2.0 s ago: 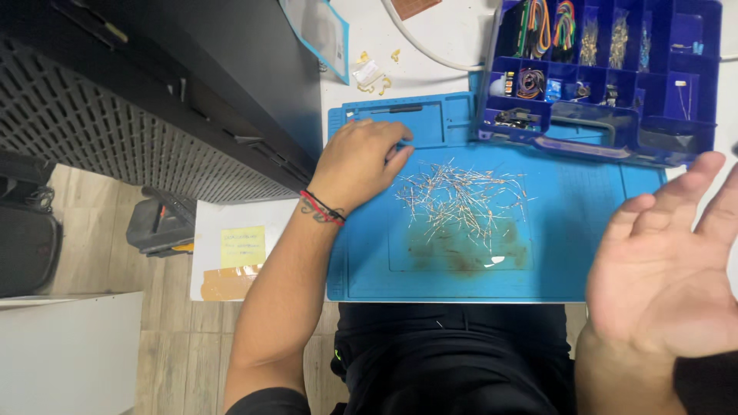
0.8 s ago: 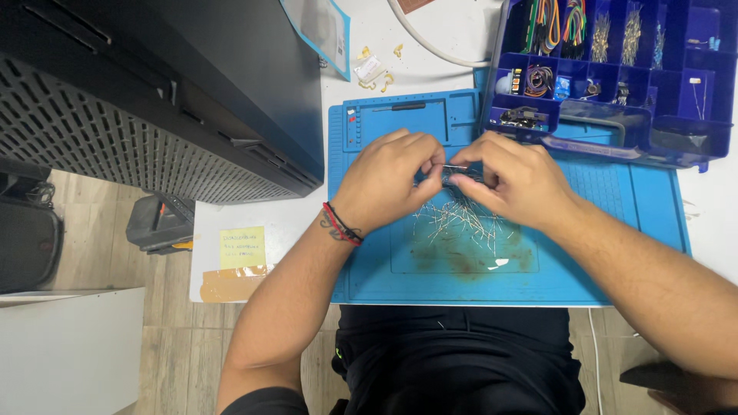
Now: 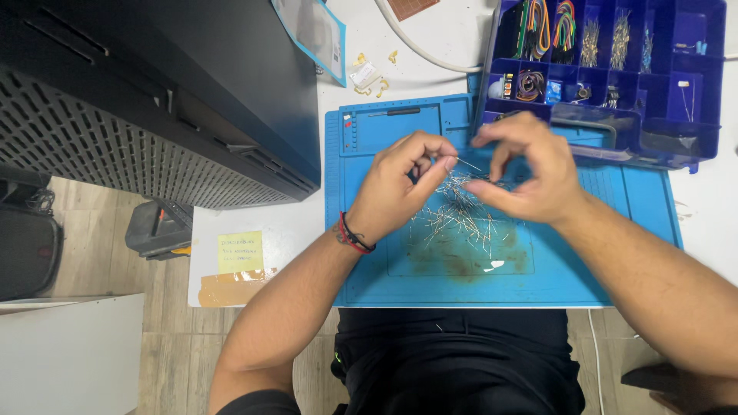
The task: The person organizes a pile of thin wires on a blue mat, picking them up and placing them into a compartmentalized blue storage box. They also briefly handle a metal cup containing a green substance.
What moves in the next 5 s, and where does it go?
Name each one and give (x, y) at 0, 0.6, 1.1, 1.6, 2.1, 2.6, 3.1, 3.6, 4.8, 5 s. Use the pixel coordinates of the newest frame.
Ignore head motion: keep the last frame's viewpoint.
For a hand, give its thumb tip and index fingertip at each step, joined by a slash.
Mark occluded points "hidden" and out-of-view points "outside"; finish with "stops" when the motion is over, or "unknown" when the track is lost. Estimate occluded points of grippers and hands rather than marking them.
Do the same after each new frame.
thin wire resistor: (464, 161) (455, 155) (467, 157) (463, 161) (460, 160) (548, 72) (610, 38) hidden hidden hidden
left hand: (447, 162)/(453, 153) (451, 159)/(450, 148) (462, 164)/(465, 153) (458, 162)/(456, 157) (450, 159)/(452, 157) (418, 135)/(422, 137) (431, 169)/(434, 155) (433, 172)/(428, 178) (449, 169)/(451, 156) (450, 162)/(453, 155)
right hand: (465, 185)/(484, 129) (461, 155)/(459, 154) (475, 148)/(472, 150) (469, 151)/(469, 151) (467, 154)/(464, 154) (550, 71)/(560, 64) (604, 41)/(610, 32) (485, 152)/(478, 145) (460, 160)/(463, 158) (463, 157)/(464, 157)

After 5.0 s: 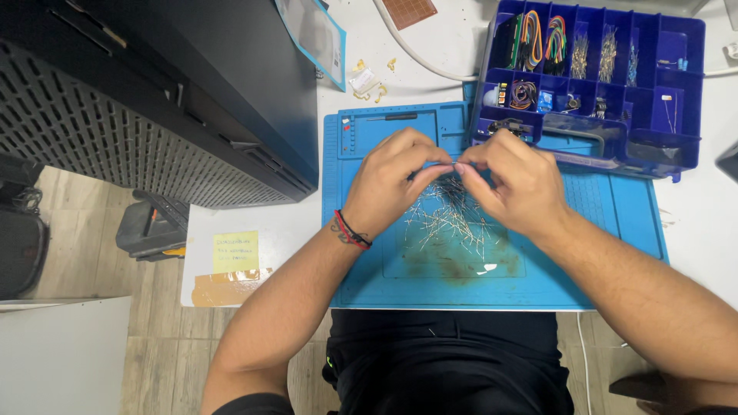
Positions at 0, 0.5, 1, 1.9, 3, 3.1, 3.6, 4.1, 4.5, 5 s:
thin wire resistor: (454, 165) (455, 168) (453, 171) (460, 168) (599, 57) hidden hidden hidden hidden hidden
thin wire resistor: hidden hidden hidden hidden hidden hidden hidden (451, 185) (456, 170) (459, 171)
left hand: (448, 165)/(451, 158) (451, 167)/(446, 162) (448, 169)/(449, 167) (454, 170)/(462, 169) (450, 169)/(449, 171) (450, 181)/(448, 168) (441, 192)/(443, 181) (438, 184)/(436, 184) (448, 178)/(450, 167) (449, 169)/(456, 164)
right hand: (460, 161)/(461, 160) (463, 162)/(463, 161) (462, 168)/(462, 166) (465, 161)/(462, 164) (591, 59)/(600, 52) (587, 59)/(603, 47) (480, 168)/(477, 163) (460, 199)/(459, 182) (469, 172)/(473, 169) (467, 171)/(470, 171)

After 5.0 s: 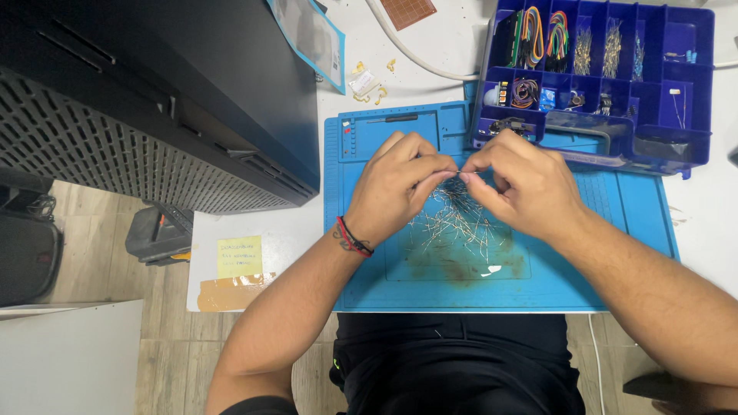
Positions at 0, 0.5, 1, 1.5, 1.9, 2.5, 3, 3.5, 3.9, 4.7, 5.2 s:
thin wire resistor: (459, 173) (463, 158) (622, 42) hidden hidden hidden hidden hidden hidden hidden hidden
thin wire resistor: hidden hidden hidden hidden hidden hidden (449, 172) (457, 168) (461, 171) (463, 177) (616, 33)
left hand: (448, 171)/(456, 166) (452, 167)/(453, 145) (447, 167)/(442, 159) (425, 174)/(422, 168) (429, 191)/(424, 183) (434, 186)/(425, 184) (440, 174)/(439, 171) (448, 172)/(449, 166) (451, 172)/(455, 167) (457, 184)/(458, 177) (447, 174)/(439, 167)
right hand: (467, 172)/(470, 173) (478, 155)/(481, 159) (630, 42)/(633, 48) (584, 69)/(586, 46) (481, 161)/(466, 153) (451, 193)/(452, 182) (461, 174)/(461, 170) (465, 164)/(464, 168) (467, 163)/(465, 168) (472, 168)/(471, 173) (618, 42)/(615, 35)

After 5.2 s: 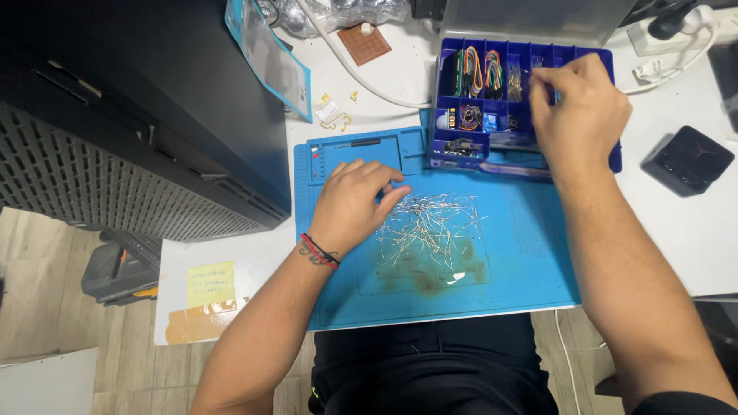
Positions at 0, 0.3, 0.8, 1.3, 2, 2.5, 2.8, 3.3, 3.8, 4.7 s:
thin wire resistor: hidden hidden hidden hidden (397, 202) (397, 196) (408, 187) (414, 188) (413, 190) (417, 180)
left hand: (408, 192)/(400, 186) (381, 193)/(382, 189) (391, 204)/(381, 218) (381, 214)/(384, 206) (392, 204)/(385, 210) (398, 202)/(392, 198) (400, 193)/(405, 187) (408, 194)/(410, 185) (404, 192)/(408, 190) (399, 184)/(405, 179)
right hand: (539, 76)/(536, 71) (513, 97)/(508, 74) (440, 168)/(433, 163) (412, 213)/(413, 205) (406, 207)/(403, 197) (412, 193)/(411, 193) (415, 186)/(412, 188) (417, 182)/(414, 183) (417, 185)/(417, 182) (432, 175)/(430, 176)

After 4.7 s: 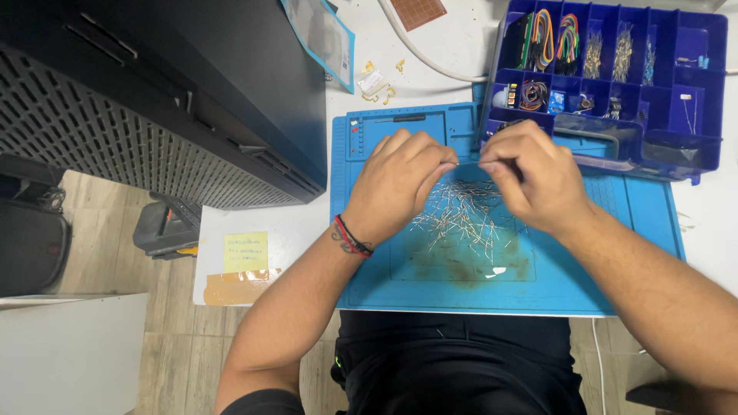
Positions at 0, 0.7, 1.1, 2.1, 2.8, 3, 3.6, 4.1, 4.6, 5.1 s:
thin wire resistor: (468, 163) (622, 52) hidden hidden hidden hidden hidden hidden hidden hidden
thin wire resistor: hidden hidden hidden (428, 136) (443, 175) (453, 167) (470, 158) (472, 157) (471, 163) (473, 163)
left hand: (448, 166)/(454, 161) (444, 174)/(438, 163) (428, 175)/(416, 183) (420, 145)/(423, 132) (427, 181)/(429, 180) (450, 172)/(445, 152) (428, 202)/(425, 195) (436, 176)/(432, 177) (461, 165)/(463, 153) (466, 169)/(471, 163)
right hand: (486, 158)/(483, 159) (623, 62)/(627, 53) (639, 44)/(664, 20) (438, 189)/(445, 191) (457, 178)/(458, 174) (457, 177)/(453, 158) (478, 155)/(480, 154) (480, 159)/(480, 153) (478, 166)/(477, 157) (483, 164)/(479, 155)

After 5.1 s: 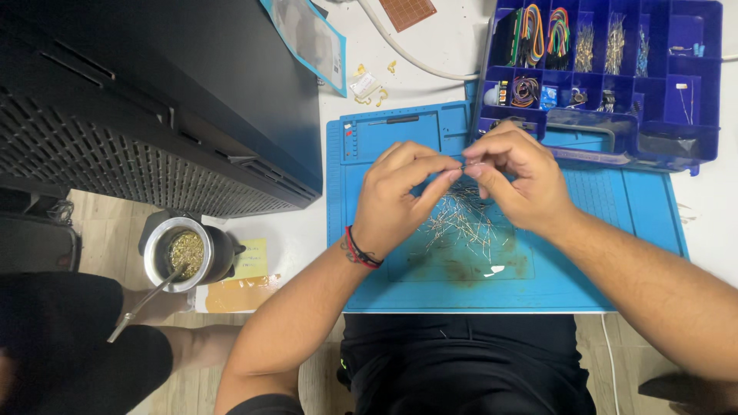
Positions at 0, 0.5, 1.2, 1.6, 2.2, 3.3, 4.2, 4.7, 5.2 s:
left hand: (456, 170)/(461, 164) (451, 173)/(452, 171) (450, 173)/(454, 170) (447, 170)/(452, 163) (453, 172)/(455, 165) (449, 173)/(462, 165) (424, 155)/(431, 146) (417, 185)/(404, 183) (433, 201)/(430, 201)
right hand: (474, 164)/(469, 155) (466, 161)/(464, 162) (472, 160)/(472, 160) (475, 156)/(475, 153) (467, 170)/(465, 161) (464, 167)/(463, 162) (612, 30)/(633, 20) (476, 165)/(476, 157) (462, 173)/(472, 184)

